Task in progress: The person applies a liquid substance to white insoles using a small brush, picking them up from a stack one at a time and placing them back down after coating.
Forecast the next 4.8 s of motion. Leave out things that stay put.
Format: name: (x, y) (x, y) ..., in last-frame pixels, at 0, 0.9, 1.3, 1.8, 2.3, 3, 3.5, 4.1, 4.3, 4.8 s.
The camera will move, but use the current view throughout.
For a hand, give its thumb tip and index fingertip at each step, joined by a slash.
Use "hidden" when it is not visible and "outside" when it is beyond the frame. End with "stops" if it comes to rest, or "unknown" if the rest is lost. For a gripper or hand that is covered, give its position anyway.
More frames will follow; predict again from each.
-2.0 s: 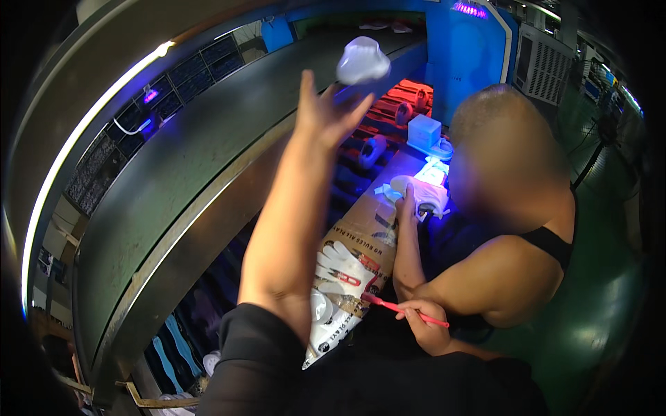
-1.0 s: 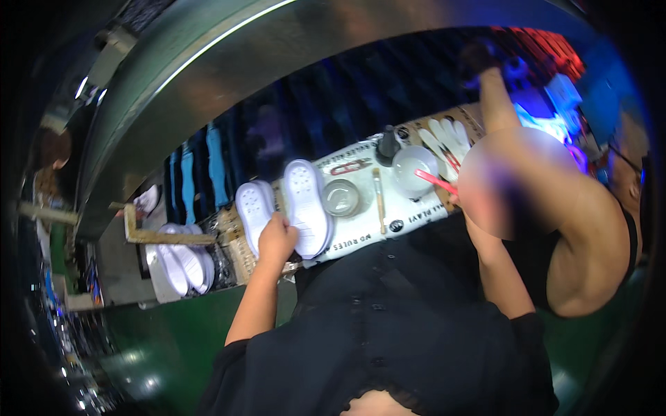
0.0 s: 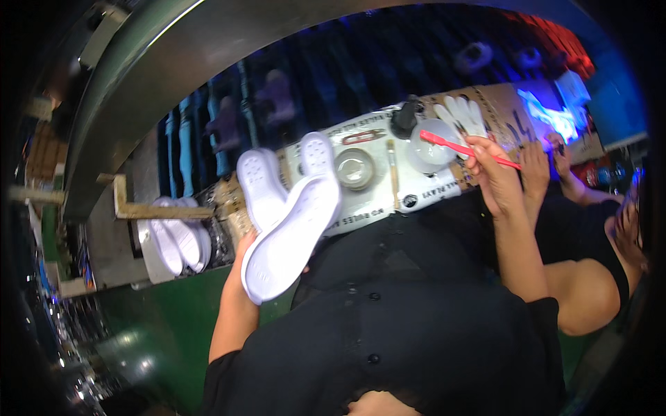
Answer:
red toothbrush: (470, 152) (408, 175) (388, 229) (428, 173) (387, 234) (528, 203) (504, 205) (458, 151) (453, 149) (473, 147)
white shoe sole: (290, 237) (330, 231) (324, 234) (325, 231) (309, 195) hidden hidden hidden hidden hidden
white shoe sole: (261, 189) (261, 189) (261, 189) (261, 189) (261, 189) (261, 189) (261, 189) (258, 196) (263, 227) (288, 233)
left hand: (256, 228)/(295, 225) (302, 197)/(347, 215) (300, 199)/(343, 216) (289, 200)/(348, 207) (271, 202)/(318, 188) unknown
right hand: (476, 148)/(465, 142) (403, 191)/(393, 185) (374, 232)/(361, 230) (421, 185)/(415, 179) (391, 238)/(384, 230) (529, 204)/(524, 197) (510, 208)/(503, 202) (456, 151)/(453, 149) (453, 145)/(450, 143) (476, 147)/(469, 138)

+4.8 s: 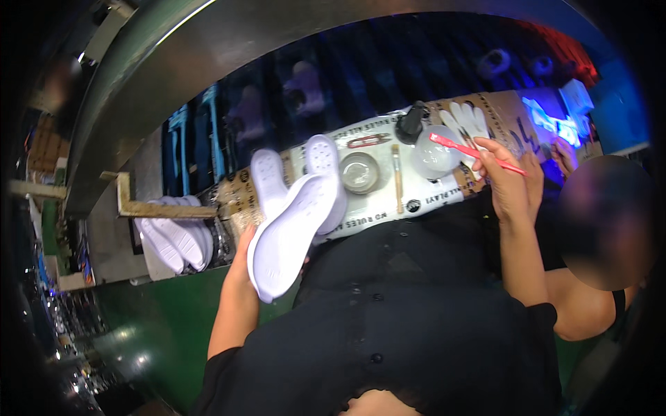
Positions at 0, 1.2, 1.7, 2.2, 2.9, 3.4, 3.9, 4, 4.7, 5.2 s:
red toothbrush: (477, 154) (414, 201) (421, 212) (534, 186) (521, 221) (501, 214) (474, 170) (465, 159) (472, 159) (348, 259)
white shoe sole: (291, 236) (319, 210) (297, 176) (588, 55) hidden hidden hidden hidden hidden hidden
white shoe sole: (327, 175) (327, 175) (327, 175) (327, 175) (327, 175) (327, 175) (323, 184) (321, 185) (296, 274) (313, 237)
left hand: (250, 221)/(291, 224) (279, 196)/(333, 185) (243, 175)/(286, 162) outside/(550, 26) unknown
right hand: (480, 154)/(472, 144) (414, 209)/(412, 201) (425, 219)/(418, 208) (536, 191)/(540, 186) (524, 224)/(521, 215) (501, 212)/(494, 208) (471, 166)/(464, 165) (463, 158)/(458, 158) (474, 154)/(466, 149) (348, 266)/(329, 266)

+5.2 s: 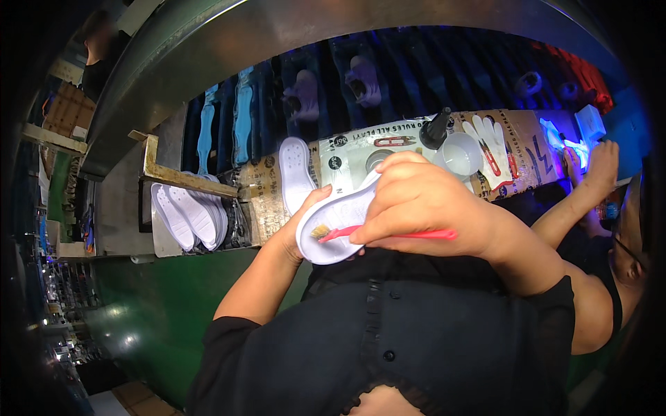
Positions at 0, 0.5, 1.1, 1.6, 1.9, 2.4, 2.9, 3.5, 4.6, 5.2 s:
red toothbrush: (385, 233) (426, 188) (404, 230) (513, 187) (537, 225) (520, 209) (493, 184) (471, 166) (493, 162) (425, 193)
white shoe sole: (338, 222) (346, 231) (333, 189) (323, 185) (584, 25) hidden hidden hidden hidden hidden
white shoe sole: (297, 174) (297, 174) (297, 174) (297, 174) (297, 174) (297, 174) (294, 181) (301, 191) (331, 193) (366, 218)
left hand: (323, 181)/(367, 202) (320, 196)/(361, 222) (306, 186)/(338, 171) (283, 142)/(323, 135) unknown
right hand: (383, 241)/(368, 237) (421, 199)/(410, 193) (403, 235)/(402, 231) (516, 192)/(507, 183) (539, 226)/(534, 218) (523, 208)/(514, 204) (495, 181)/(487, 177) (470, 164)/(466, 164) (500, 166)/(492, 157) (417, 202)/(407, 194)

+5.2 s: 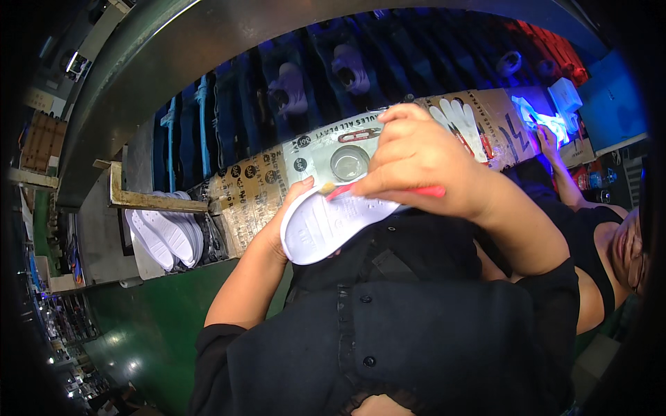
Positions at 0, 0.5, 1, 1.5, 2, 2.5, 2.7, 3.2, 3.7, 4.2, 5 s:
red toothbrush: (385, 189) (420, 174) (403, 215) (539, 182) (535, 186) (468, 163) (450, 165) (468, 160) (447, 147) (429, 153) (429, 153)
wooden paintbrush: (387, 173) (387, 173) (387, 173) (387, 173) (387, 173) (387, 173) (387, 173) (387, 173) (387, 173) (383, 167) (395, 161)
white shoe sole: (335, 218) (315, 206) (299, 174) (463, 150) hidden hidden hidden hidden hidden hidden hidden
stack of white shoe soles: (178, 230) (178, 230) (178, 230) (178, 230) (178, 230) (178, 230) (172, 230) (191, 258) (229, 219) (228, 212) (224, 228)
left hand: (302, 176)/(343, 196) (270, 179)/(327, 179) (254, 175)/(287, 164) (321, 59)/(415, 91) unknown
right hand: (378, 200)/(364, 193) (419, 181)/(416, 174) (399, 224)/(394, 215) (532, 182)/(525, 176) (528, 188)/(522, 183) (477, 161)/(467, 158) (461, 160)/(451, 157) (474, 153)/(463, 156) (460, 139)/(461, 134) (389, 188)/(378, 178) (387, 156)/(378, 160)

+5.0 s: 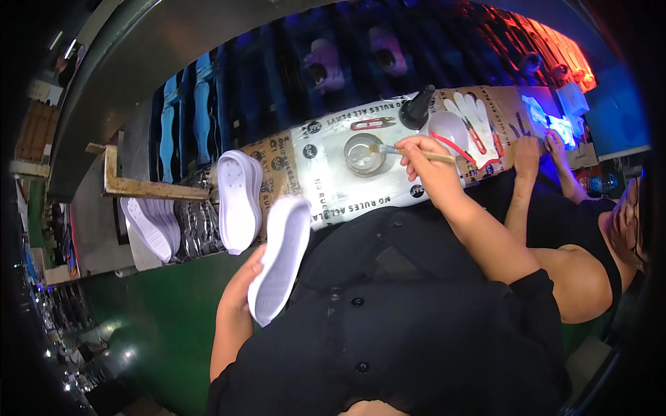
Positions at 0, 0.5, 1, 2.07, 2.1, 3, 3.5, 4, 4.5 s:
wooden paintbrush: (414, 153) (398, 146) (389, 187) (396, 148) (393, 148) (400, 165) (385, 190) (378, 190) (385, 186)
white shoe sole: (280, 260) (269, 222) (254, 150) (244, 163) (244, 166) (251, 150) (244, 147) (249, 150) (248, 142)
left hand: (260, 267)/(280, 244) (263, 242)/(273, 219) (291, 190)/(271, 164) (279, 193)/(261, 175) (278, 194)/(260, 176) (293, 186)/(275, 166) (296, 186)/(277, 164) (301, 190)/(292, 169) (300, 187)/(279, 159)
right hand: (407, 147)/(396, 150) (383, 143)/(382, 150) (385, 176)/(380, 179) (384, 144)/(387, 144) (380, 146)/(383, 146) (401, 148)/(390, 156) (374, 187)/(373, 189) (369, 190)/(371, 192) (373, 182)/(373, 188)

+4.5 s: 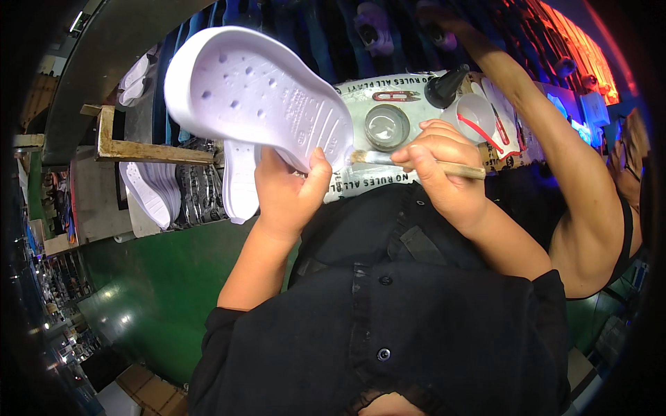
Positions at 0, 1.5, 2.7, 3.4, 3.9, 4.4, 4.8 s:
wooden paintbrush: (417, 163) (439, 152) (412, 169) (411, 167) (445, 139) (425, 124) (442, 123)
white shoe sole: (262, 100) (334, 164) stops
white shoe sole: hidden (266, 168) (260, 128) (252, 105) (310, 137) (305, 139) (305, 139)
left hand: (318, 154)/(297, 122) (260, 192)/(265, 174) (321, 168)/(308, 145) (314, 157)/(287, 132) (305, 173)/(300, 155) (233, 197)/(222, 185) (230, 198)/(239, 188)
right hand: (404, 157)/(402, 164) (441, 133)/(429, 148) (401, 166)/(400, 171) (408, 155)/(403, 167) (439, 123)/(432, 134) (410, 116)/(413, 121) (444, 110)/(432, 118)

